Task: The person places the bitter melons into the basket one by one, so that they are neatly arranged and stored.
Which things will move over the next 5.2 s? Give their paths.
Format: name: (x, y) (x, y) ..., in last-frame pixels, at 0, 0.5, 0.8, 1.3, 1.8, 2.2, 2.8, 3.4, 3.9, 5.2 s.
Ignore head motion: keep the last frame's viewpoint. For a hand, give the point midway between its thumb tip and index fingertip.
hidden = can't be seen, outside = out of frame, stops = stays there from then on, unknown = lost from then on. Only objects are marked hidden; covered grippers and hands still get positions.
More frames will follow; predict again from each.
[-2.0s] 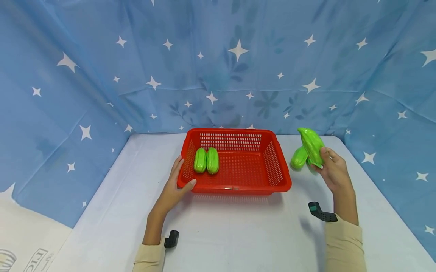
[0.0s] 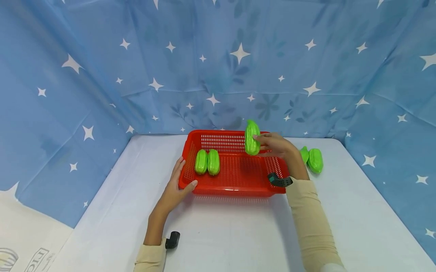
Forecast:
green bitter melon: (252, 138) (239, 147) (231, 151) (227, 159) stops
right hand: (258, 137) (243, 147) (237, 151) (231, 159) (229, 161) (231, 158) (230, 160) (230, 159) (231, 158) (315, 125)

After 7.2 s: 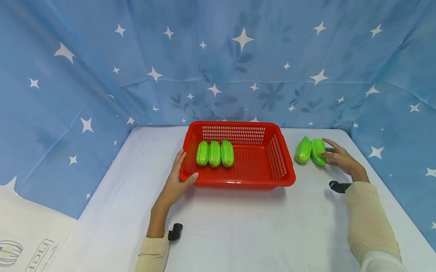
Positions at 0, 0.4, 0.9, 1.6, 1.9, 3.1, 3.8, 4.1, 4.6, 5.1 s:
green bitter melon: (318, 151) (319, 152) (325, 152) (337, 147) (337, 145) (329, 135) (329, 130) (329, 127) (321, 120) (303, 117)
right hand: (324, 146) (325, 147) (333, 147) (344, 143) (349, 140) (345, 130) (338, 128) (335, 125) (328, 121) (308, 118)

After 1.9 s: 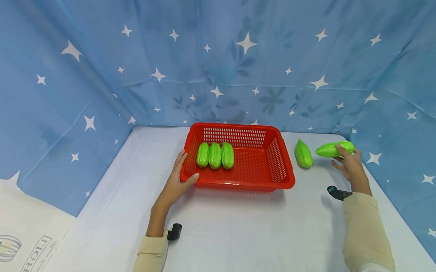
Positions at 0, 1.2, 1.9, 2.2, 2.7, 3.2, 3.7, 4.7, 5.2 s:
green bitter melon: (336, 150) (328, 139) (327, 134) (328, 131) (320, 124) (303, 120) (285, 127) (257, 142) (251, 151)
right hand: (347, 145) (344, 134) (337, 132) (335, 130) (328, 126) (309, 121) (294, 120) (259, 136) (251, 144)

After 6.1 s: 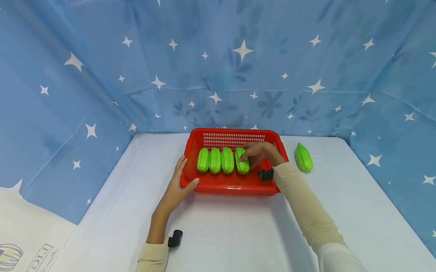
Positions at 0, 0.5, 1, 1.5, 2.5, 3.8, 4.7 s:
right hand: (242, 155) (242, 155) (242, 157) (242, 158) (244, 159) (249, 156) (272, 135)

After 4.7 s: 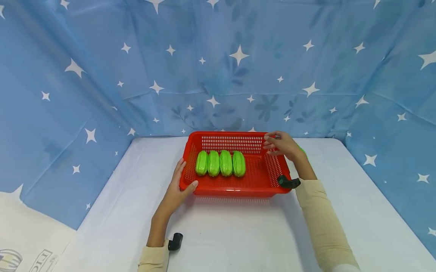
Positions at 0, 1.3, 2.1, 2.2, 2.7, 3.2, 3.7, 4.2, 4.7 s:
right hand: (269, 137) (312, 159) (310, 161) (310, 160) (313, 155) (316, 149) (320, 152) (317, 153) (313, 149)

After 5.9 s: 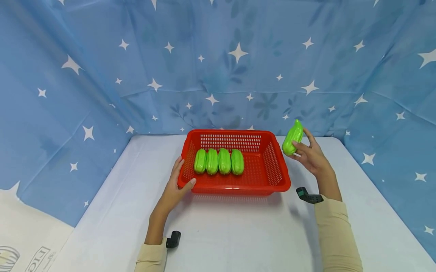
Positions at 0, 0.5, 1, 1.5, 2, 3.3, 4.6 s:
green bitter melon: (293, 138) (280, 137) (266, 143) (256, 149) (253, 157) (250, 162) (250, 162)
right hand: (302, 134) (288, 132) (271, 136) (259, 144) (253, 152) (251, 158) (251, 159)

